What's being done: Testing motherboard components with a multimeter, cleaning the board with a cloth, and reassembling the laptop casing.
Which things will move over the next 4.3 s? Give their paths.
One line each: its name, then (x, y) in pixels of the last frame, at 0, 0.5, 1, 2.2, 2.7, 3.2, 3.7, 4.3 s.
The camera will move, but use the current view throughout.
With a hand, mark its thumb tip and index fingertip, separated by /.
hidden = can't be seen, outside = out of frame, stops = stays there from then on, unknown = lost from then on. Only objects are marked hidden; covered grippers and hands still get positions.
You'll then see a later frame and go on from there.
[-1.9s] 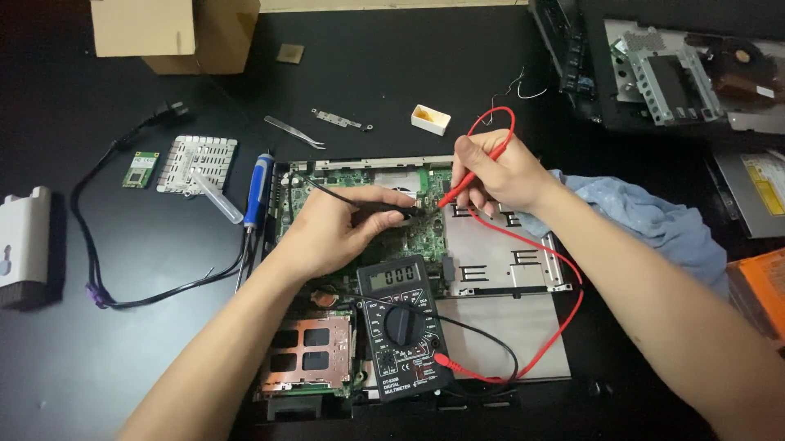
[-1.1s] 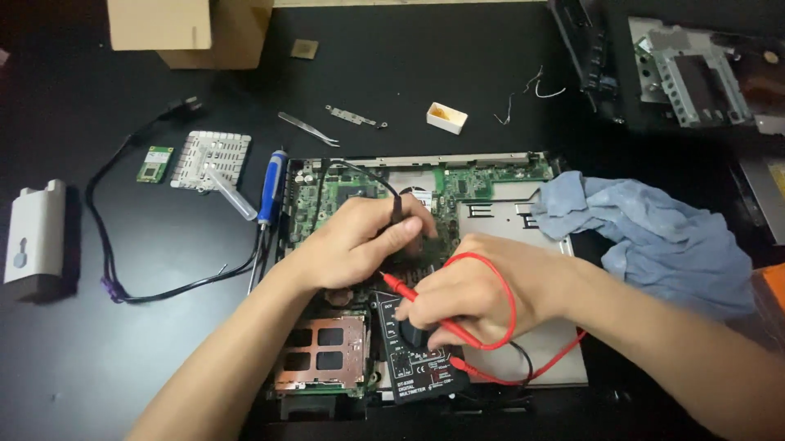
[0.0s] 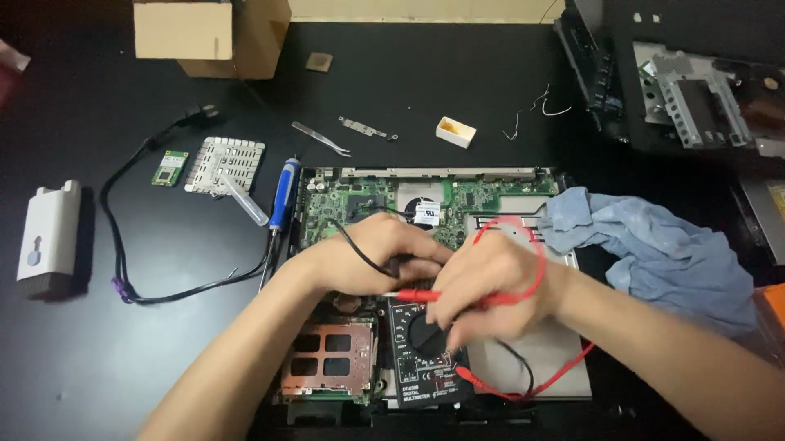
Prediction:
red test probe: (454, 296) (447, 150) (414, 150) (412, 152) (413, 151) (415, 150) (412, 153) (407, 157)
black test probe: (395, 267) (309, 171) (318, 155) (333, 167) stops
left hand: (441, 276)/(457, 273) (354, 146)/(356, 166) (339, 150)/(342, 158) (356, 172)/(355, 175) (357, 173)/(356, 176) (356, 171)/(355, 179) (354, 169)/(354, 177) (353, 179)/(355, 184)
right hand: (439, 352)/(447, 334) (413, 175)/(406, 156) (388, 158)/(390, 179) (384, 171)/(392, 163) (385, 173)/(393, 166) (384, 167)/(394, 163) (378, 178)/(388, 167) (376, 180)/(387, 170)

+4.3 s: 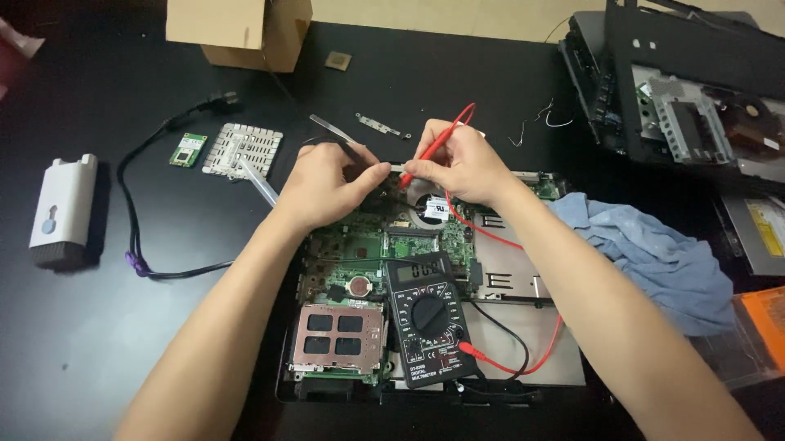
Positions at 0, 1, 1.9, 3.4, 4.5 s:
red test probe: (430, 151) (420, 218) (415, 217) (405, 154) (400, 157)
black test probe: (356, 158) hidden hidden (306, 155) (314, 159)
left hand: (380, 167)/(379, 174) (418, 321)/(423, 317) (447, 350)/(406, 362) (331, 157)/(313, 155) (338, 156)/(320, 154)
right hand: (400, 171)/(410, 162) (422, 273)/(415, 246) (412, 271)/(416, 241) (375, 139)/(372, 164) (374, 137)/(371, 165)

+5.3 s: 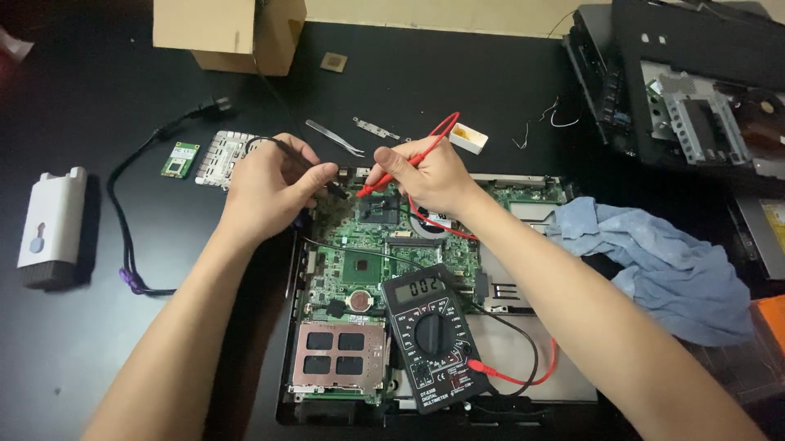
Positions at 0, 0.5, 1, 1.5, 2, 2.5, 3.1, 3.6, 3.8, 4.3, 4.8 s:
black digital multimeter: (435, 336) (435, 336) (435, 336) (435, 336) (435, 336) (435, 336) (435, 336) (435, 336) (435, 336) (443, 318) (505, 318)
red test probe: (400, 169) (401, 170) (401, 171) (398, 172) (399, 170) (399, 171) (399, 171) (398, 170) (421, 156) (512, 264) (595, 275)
black test probe: (309, 168) (308, 167) (305, 165) (307, 166) (307, 166) (309, 165) (310, 167) (308, 166) (282, 148) (425, 289) (457, 242)
left hand: (333, 167)/(317, 166) (333, 166)/(315, 164) (331, 164)/(313, 159) (330, 167)/(313, 160) (331, 166)/(312, 159) (332, 166)/(313, 160) (332, 166)/(313, 159) (334, 164)/(312, 160) (311, 160)/(330, 143) (420, 394)/(488, 362) (443, 354)/(509, 254)
right hand: (374, 147)/(369, 178) (368, 147)/(363, 174) (368, 149)/(363, 177) (368, 148)/(363, 177) (377, 146)/(369, 177) (373, 149)/(366, 177) (373, 148)/(366, 177) (376, 147)/(368, 178) (421, 112)/(385, 161) (498, 294)/(529, 311) unknown

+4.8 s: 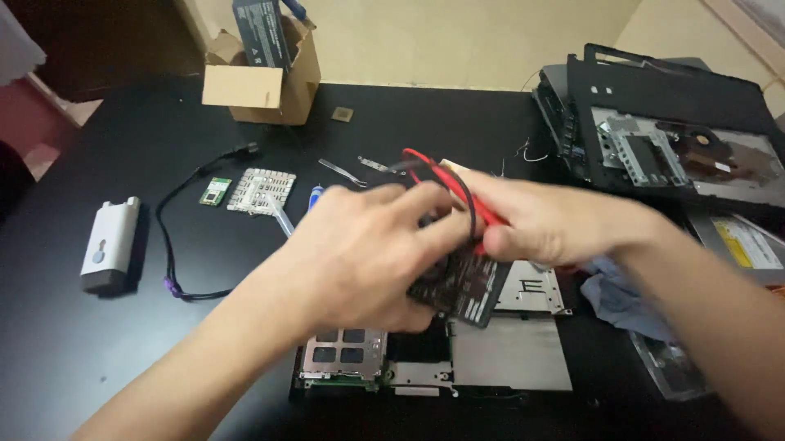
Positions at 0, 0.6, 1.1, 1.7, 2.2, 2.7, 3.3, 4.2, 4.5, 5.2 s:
black digital multimeter: (460, 276) (288, 98) outside (259, 44) (267, 58) stops
red test probe: (472, 202) (342, 82) outside (256, 34) (273, 44) (291, 54) stops
black test probe: (423, 220) (261, 152) hidden hidden hidden hidden hidden hidden hidden hidden
blue cloth: (623, 300) (623, 300) (623, 300) (623, 300) (623, 300) (623, 300) (623, 300) (607, 255) (609, 261) (458, 264)
clear plastic tube: hidden hidden (282, 197) (282, 197) (282, 197) (282, 197) (346, 205) hidden hidden hidden
left hand: (417, 306)/(456, 225) (215, 89)/(234, 87) outside (241, 63)/(239, 73) (247, 33)/(258, 40) (281, 160)/(263, 180) (349, 239)/(342, 181) (270, 207)/(286, 185) (291, 202)/(300, 186) (288, 211)/(302, 195)
right hand: (493, 235)/(401, 191) (296, 99)/(322, 92) outside (281, 53)/(280, 63) (298, 56)/(287, 43) (412, 151)/(408, 132) (495, 207)/(489, 191) (581, 256)/(605, 205) (598, 234)/(616, 219) (428, 321)/(433, 313)

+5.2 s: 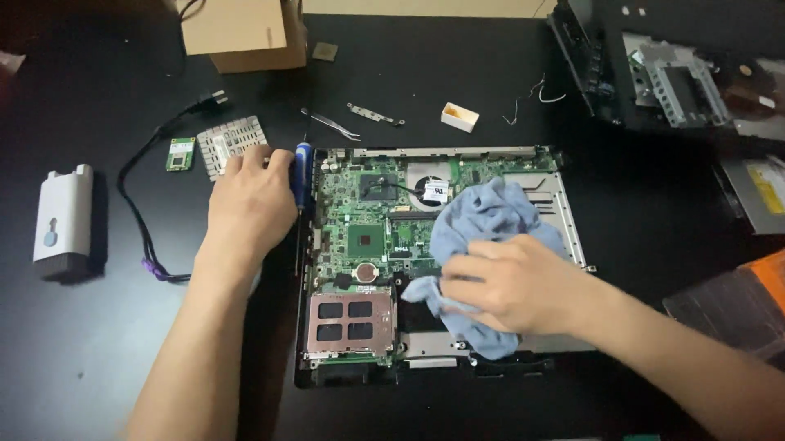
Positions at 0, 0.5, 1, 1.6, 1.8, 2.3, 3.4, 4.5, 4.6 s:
blue cloth: (491, 245) (492, 250) (483, 254) (466, 254) (456, 265) (429, 274) (389, 214) (589, 222) (616, 221)
left hand: (271, 180)/(287, 159) (281, 190)/(284, 159) (279, 188)/(282, 163) (301, 168)/(287, 153) (299, 169)/(289, 153) (297, 169)/(289, 154) (298, 176)/(293, 154) (314, 186)/(294, 159) (313, 187)/(294, 160)
right hand: (447, 304)/(451, 294) (456, 300)/(442, 302) (417, 330)/(418, 321) (368, 284)/(365, 275) (390, 279)/(383, 276) (370, 232)/(373, 237) (307, 149)/(306, 143) (588, 161)/(581, 148) (614, 164)/(606, 153)

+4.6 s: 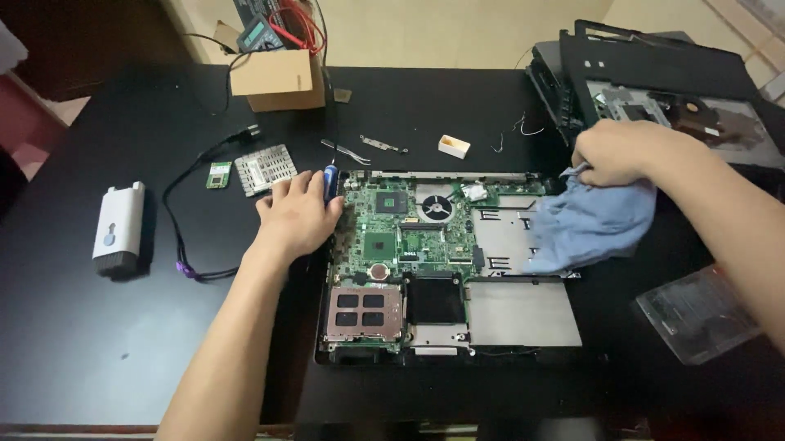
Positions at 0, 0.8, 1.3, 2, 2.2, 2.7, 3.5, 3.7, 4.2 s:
blue cloth: (589, 220) (646, 223) stops
white handheld device with grey end: (120, 230) (124, 223) (128, 223) (128, 225) (127, 225) (126, 225) (130, 221) (151, 141) (292, 186)
black laptop top casing: (675, 104) (675, 104) (667, 110) (670, 114) (669, 114) (655, 98) (658, 98) (658, 92) (658, 92)
left hand: (340, 195)/(323, 177) (146, 234)/(109, 217) (151, 228)/(112, 216) (149, 224)/(114, 217) (150, 228)/(112, 218) (150, 213)/(111, 217) (153, 214)/(113, 212) (186, 173)/(139, 119) (307, 208)/(291, 167)
right hand: (585, 179)/(579, 171) (576, 199)/(615, 106) (613, 187)/(596, 103) (727, 203)/(710, 111) (736, 197)/(710, 106) (728, 164)/(691, 90) (699, 176)/(696, 86) (546, 194)/(545, 147) (461, 177)/(469, 176)

